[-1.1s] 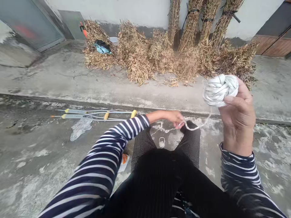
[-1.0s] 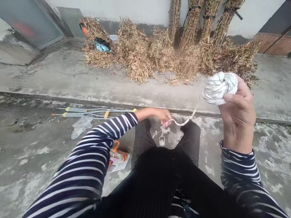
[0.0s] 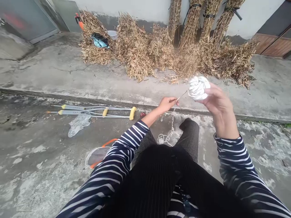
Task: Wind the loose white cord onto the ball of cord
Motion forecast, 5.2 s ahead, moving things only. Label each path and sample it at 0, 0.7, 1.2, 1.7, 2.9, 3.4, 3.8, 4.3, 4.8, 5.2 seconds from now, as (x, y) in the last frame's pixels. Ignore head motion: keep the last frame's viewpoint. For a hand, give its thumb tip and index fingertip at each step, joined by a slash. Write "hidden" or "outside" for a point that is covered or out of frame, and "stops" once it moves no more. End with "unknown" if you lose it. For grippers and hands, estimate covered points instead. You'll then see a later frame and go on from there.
ball of white cord: (199, 88) (219, 70) (252, 42) (224, 63) (196, 79) (196, 79) (200, 77) (181, 109) (182, 116) (182, 116)
loose white cord: (175, 109) (169, 118) (163, 102) (159, 119) (177, 121) (173, 113) (171, 120) (165, 113) (167, 119) (164, 118)
left hand: (178, 101)/(178, 104) (176, 110)/(178, 112) (165, 92)/(168, 93) (162, 117)/(164, 117) (180, 94)/(180, 88) (183, 96)/(182, 100) (178, 112)/(177, 115) (172, 101)/(173, 105) (175, 106)/(176, 108) (174, 109)/(172, 113)

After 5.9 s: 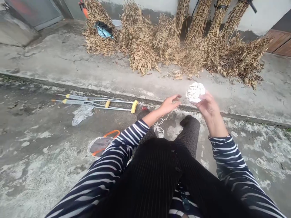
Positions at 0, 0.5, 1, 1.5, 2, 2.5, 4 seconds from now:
ball of white cord: (195, 93) (191, 96) (205, 83) (200, 79) (200, 77) (213, 62) (188, 108)
loose white cord: (167, 116) (171, 112) (171, 113) (175, 112) (174, 112) (170, 102) (164, 118)
left hand: (181, 104)/(182, 98) (183, 97)/(183, 100) (174, 107)/(178, 110) (185, 98)/(187, 101) (181, 99)/(180, 104) (180, 88)/(181, 93) (173, 110)/(171, 115)
right hand: (196, 97)/(194, 85) (197, 99)/(190, 88) (210, 88)/(209, 77) (206, 82)/(201, 69) (199, 79)/(202, 67) (216, 62)/(213, 49) (185, 115)/(182, 106)

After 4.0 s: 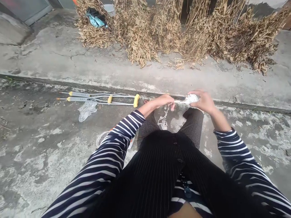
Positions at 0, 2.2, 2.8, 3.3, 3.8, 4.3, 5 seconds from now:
ball of white cord: (191, 99) outside (238, 92) (207, 99) (201, 107) (194, 103) (196, 106)
loose white cord: (167, 110) (177, 90) (169, 93) (189, 108) (171, 96) (174, 112) (168, 106)
left hand: (176, 102)/(174, 107) (194, 83)/(190, 88) (181, 90)/(181, 91) (197, 99)/(197, 100) (182, 84)/(178, 90) (185, 102)/(183, 103) (175, 96)/(169, 101)
right hand: (188, 106)/(185, 97) outside (244, 96)/(238, 78) (210, 99)/(207, 89) (205, 108)/(197, 99) (198, 102)/(193, 95) (198, 107)/(193, 98)

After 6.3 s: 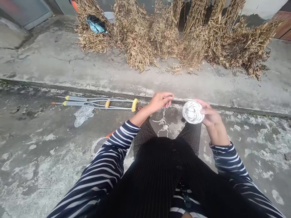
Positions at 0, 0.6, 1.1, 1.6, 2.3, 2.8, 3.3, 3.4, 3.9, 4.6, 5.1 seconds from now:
ball of white cord: (193, 112) (189, 115) (189, 101) (190, 95) (199, 77) (279, 0) hidden (213, 30) (211, 47) (194, 72) (191, 92)
loose white cord: (164, 111) (165, 107) (168, 117) (170, 109) (173, 110) (167, 117) (169, 107) (167, 104) (169, 108) (177, 107) (170, 111)
left hand: (174, 98)/(174, 100) (172, 93)/(170, 98) (181, 105)/(178, 111) (181, 92)/(180, 97) (181, 97)/(181, 101) (166, 119)/(167, 122) (169, 110)/(171, 104) (175, 100)/(176, 93) (174, 99)/(176, 105) (191, 83)/(190, 87) (178, 97)/(179, 99)
right hand: (197, 113)/(191, 102) (193, 117)/(185, 106) (192, 100)/(190, 93) (195, 93)/(190, 85) (202, 77)/(199, 70) (283, 5)/outside unknown

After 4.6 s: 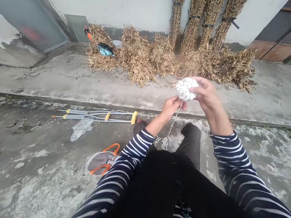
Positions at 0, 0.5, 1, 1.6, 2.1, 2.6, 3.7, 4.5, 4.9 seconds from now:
ball of white cord: (187, 89) (186, 105) (201, 108) (211, 101) (195, 100) (228, 80) (182, 103) (185, 116) (219, 115)
loose white cord: (175, 119) (169, 122) (166, 124) (163, 126) (168, 125) (171, 128) (167, 122) (159, 124) (153, 112)
left hand: (186, 98)/(186, 101) (176, 109)/(177, 112) (172, 117)/(174, 119) (166, 121)/(169, 120) (185, 109)/(184, 112) (162, 117)/(164, 117) (175, 109)/(174, 114) (168, 116)/(163, 120) (157, 101)/(154, 105)
right hand: (187, 90)/(190, 81) (190, 106)/(190, 99) (206, 107)/(203, 100) (216, 102)/(216, 94) (197, 101)/(196, 93) (225, 83)/(221, 76) (180, 107)/(180, 98) (188, 121)/(181, 110) (217, 123)/(215, 111)

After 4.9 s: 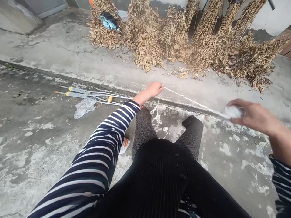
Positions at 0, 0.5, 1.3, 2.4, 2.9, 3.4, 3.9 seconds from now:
ball of white cord: (232, 113) (226, 120) (200, 117) (199, 116) (194, 115) (197, 112) (199, 109)
loose white cord: (159, 100) (169, 107) (181, 107) (173, 110) (167, 101) (170, 107) (170, 118)
left hand: (164, 89)/(161, 93) (179, 97)/(182, 95) (187, 95)/(187, 100) (179, 101)/(179, 103) (176, 90)/(178, 93) (178, 93)/(172, 99) (182, 114)/(179, 116)
right hand: (228, 121)/(227, 108) (231, 122)/(221, 108) (204, 120)/(196, 108) (202, 119)/(194, 106) (198, 117)/(192, 107) (198, 113)/(192, 105) (201, 110)/(194, 102)

